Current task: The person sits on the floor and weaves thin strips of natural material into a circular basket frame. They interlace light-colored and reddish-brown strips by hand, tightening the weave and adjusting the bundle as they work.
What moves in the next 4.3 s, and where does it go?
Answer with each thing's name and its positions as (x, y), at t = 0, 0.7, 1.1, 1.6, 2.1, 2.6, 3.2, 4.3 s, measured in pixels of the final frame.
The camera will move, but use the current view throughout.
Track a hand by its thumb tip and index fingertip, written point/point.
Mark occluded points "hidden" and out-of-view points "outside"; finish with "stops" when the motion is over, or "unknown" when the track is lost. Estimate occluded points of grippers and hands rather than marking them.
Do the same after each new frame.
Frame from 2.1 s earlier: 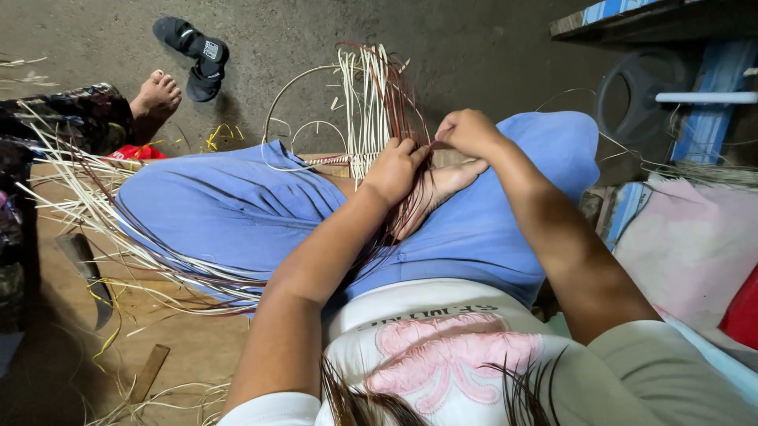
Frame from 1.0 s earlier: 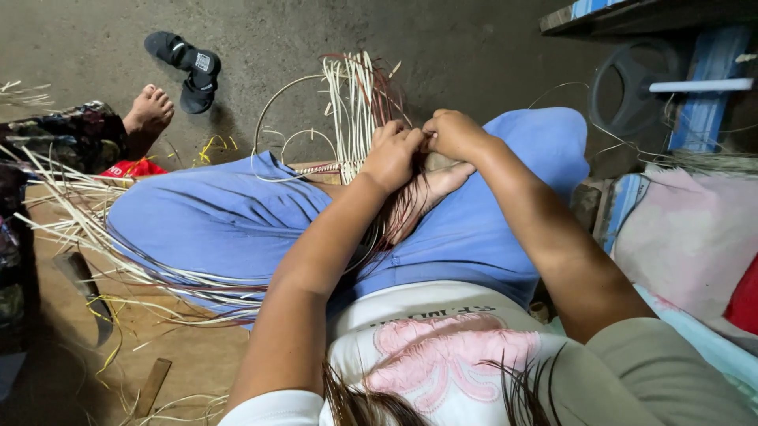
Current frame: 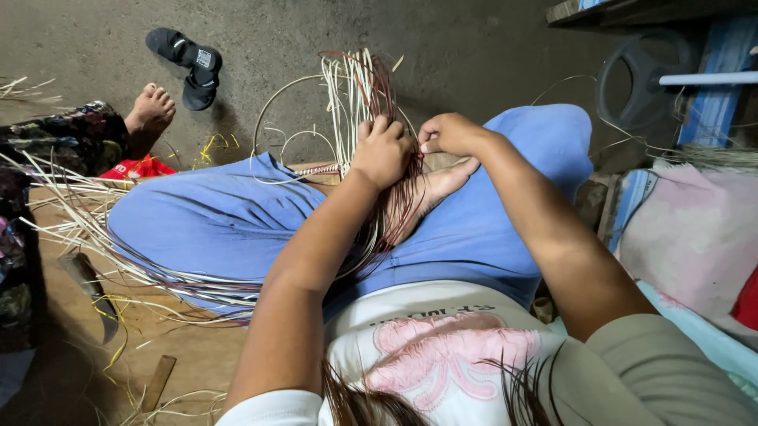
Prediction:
left hand: (411, 151)/(407, 145) (410, 136)/(406, 139) (404, 135)/(412, 123) (403, 134)/(411, 134) (410, 143)/(411, 140) (415, 147)/(413, 142) (420, 132)/(417, 120) (415, 141)/(409, 141)
right hand: (422, 151)/(421, 147) (420, 146)/(420, 143) (417, 140)/(415, 143) (414, 133)/(407, 137) (418, 149)/(417, 142) (421, 149)/(419, 143) (443, 143)/(444, 148) (425, 144)/(418, 146)

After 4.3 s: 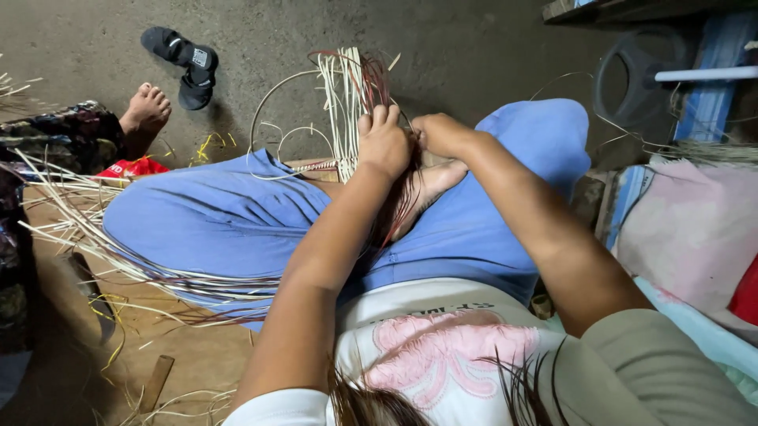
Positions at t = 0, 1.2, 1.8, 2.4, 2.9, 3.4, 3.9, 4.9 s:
right hand: (421, 140)/(415, 142) (417, 148)/(415, 145) (425, 153)/(427, 153) (446, 102)/(457, 83) (419, 144)/(418, 142) (416, 144)/(416, 142) (419, 147)/(419, 147) (418, 140)/(426, 139)

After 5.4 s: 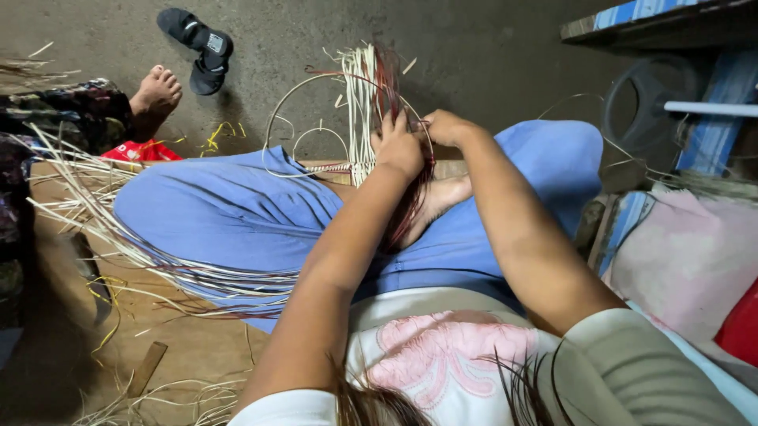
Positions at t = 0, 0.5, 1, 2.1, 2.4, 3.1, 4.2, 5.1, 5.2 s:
thin reddish-brown weaving strip: (426, 133) (433, 151) (432, 147) (423, 129) (429, 140) (426, 154) hidden hidden hidden
left hand: (422, 144)/(426, 130) (434, 148)/(431, 146) (428, 151)/(422, 140) (429, 155)/(424, 139) (427, 150)/(424, 142) (419, 156)/(425, 140) (413, 152)/(421, 147) stops
right hand: (418, 141)/(415, 138) (441, 157)/(436, 149) (443, 147)/(437, 148) (426, 123)/(425, 118) (435, 147)/(429, 145) (451, 148)/(440, 161) (480, 78)/(486, 62) (448, 107)/(443, 106) (443, 132)/(436, 130)

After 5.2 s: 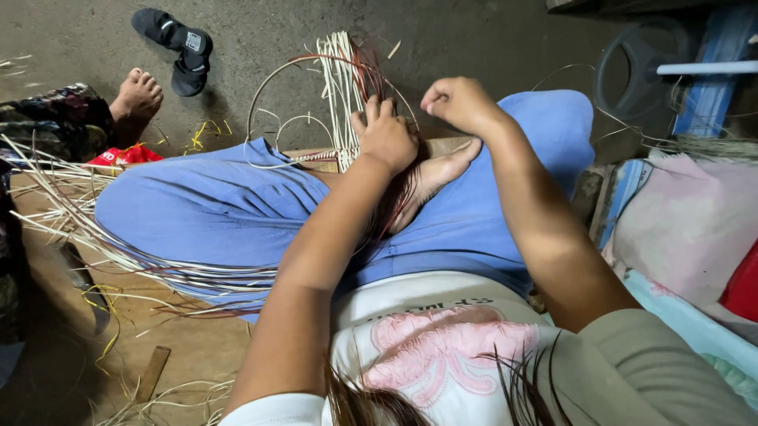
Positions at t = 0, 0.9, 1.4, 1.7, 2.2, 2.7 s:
thin reddish-brown weaving strip: hidden (406, 103) (401, 37) (340, 90) (353, 129) (353, 130)
left hand: (414, 137)/(404, 125) (386, 61)/(407, 56) (345, 91)/(350, 77) (418, 130)/(407, 120) (398, 140)/(397, 139) (397, 140)/(393, 146)
right hand: (430, 108)/(423, 107) (426, 126)/(418, 130) (412, 82)/(410, 84) (352, 96)/(344, 94) (420, 127)/(417, 122) (421, 131)/(419, 135)

